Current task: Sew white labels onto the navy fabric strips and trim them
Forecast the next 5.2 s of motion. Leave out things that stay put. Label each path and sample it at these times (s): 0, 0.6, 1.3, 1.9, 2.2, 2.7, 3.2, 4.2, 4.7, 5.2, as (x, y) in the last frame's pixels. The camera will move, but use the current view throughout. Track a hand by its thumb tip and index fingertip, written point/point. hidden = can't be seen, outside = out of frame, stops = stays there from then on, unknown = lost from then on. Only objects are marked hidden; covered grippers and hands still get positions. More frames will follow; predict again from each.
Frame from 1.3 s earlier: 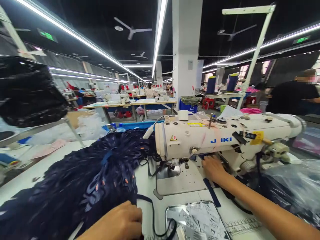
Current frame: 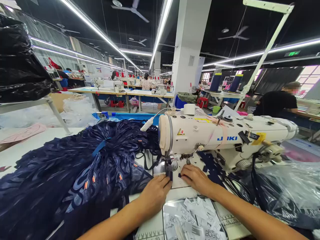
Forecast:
navy fabric piece with strap: (169, 175) (168, 176) (169, 176) (169, 170) (170, 169) (168, 166) (164, 165) (164, 163) (163, 163) (155, 157)
small navy fabric tab: (180, 175) (169, 169) (169, 169) (168, 165) (168, 164) (169, 163) (168, 165) stops
left hand: (165, 190)/(173, 183) (166, 191)/(169, 189) (166, 187)/(171, 184) (168, 180)/(171, 176) (169, 177)/(172, 173) (167, 177)/(173, 173) (163, 173)/(168, 172) (159, 177)/(168, 173) (154, 171)/(167, 169) (160, 167)/(161, 166)
right hand: (182, 175)/(181, 179) (172, 171)/(173, 175) (174, 175)/(169, 174) (179, 171)/(169, 167) (180, 170)/(169, 165) (178, 169)/(169, 164) (173, 172)/(167, 170) (173, 174)/(169, 172) (174, 173)/(169, 168) (171, 162)/(169, 163)

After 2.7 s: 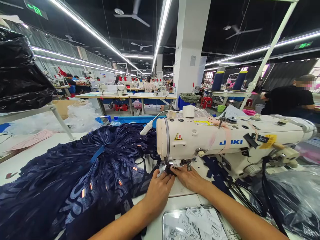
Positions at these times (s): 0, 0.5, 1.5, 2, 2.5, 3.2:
navy fabric piece with strap: (169, 171) (165, 171) (164, 169) (164, 168) (156, 162) (163, 167)
left hand: (167, 184)/(174, 180) (164, 180)/(169, 178) (159, 184)/(169, 179) (154, 177)/(168, 175) (161, 173)/(161, 172) (159, 170)/(164, 167)
right hand: (179, 175)/(170, 169) (174, 178)/(168, 176) (174, 180)/(170, 179) (175, 179)/(170, 174) (173, 167)/(170, 168) (172, 172)/(171, 169)

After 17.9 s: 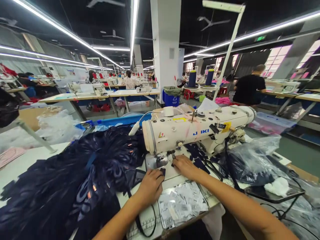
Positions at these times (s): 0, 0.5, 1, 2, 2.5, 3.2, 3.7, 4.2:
navy fabric piece with strap: (161, 173) (160, 176) (162, 175) (158, 167) (159, 166) (156, 167) stops
small navy fabric tab: (174, 157) (163, 169) (161, 167) (159, 163) stops
left hand: (159, 184)/(165, 182) (158, 189)/(164, 184) (159, 186)/(164, 183) (160, 179)/(164, 173) (159, 175)/(163, 170) (149, 175)/(158, 173) (153, 173)/(161, 169) (153, 179)/(161, 171)
right hand: (174, 165)/(173, 167) (165, 168)/(165, 171) (165, 168)/(165, 172) (170, 167)/(160, 166) (172, 165)/(160, 164) (165, 169)/(160, 166) (165, 167)/(160, 168) (164, 170)/(161, 170)

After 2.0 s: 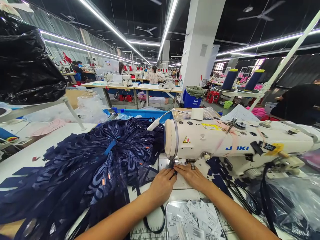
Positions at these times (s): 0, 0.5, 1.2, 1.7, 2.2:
left hand: (171, 182)/(177, 177) (171, 178)/(176, 174) (161, 175)/(170, 176) (165, 174)/(174, 172) (164, 180)/(173, 174)

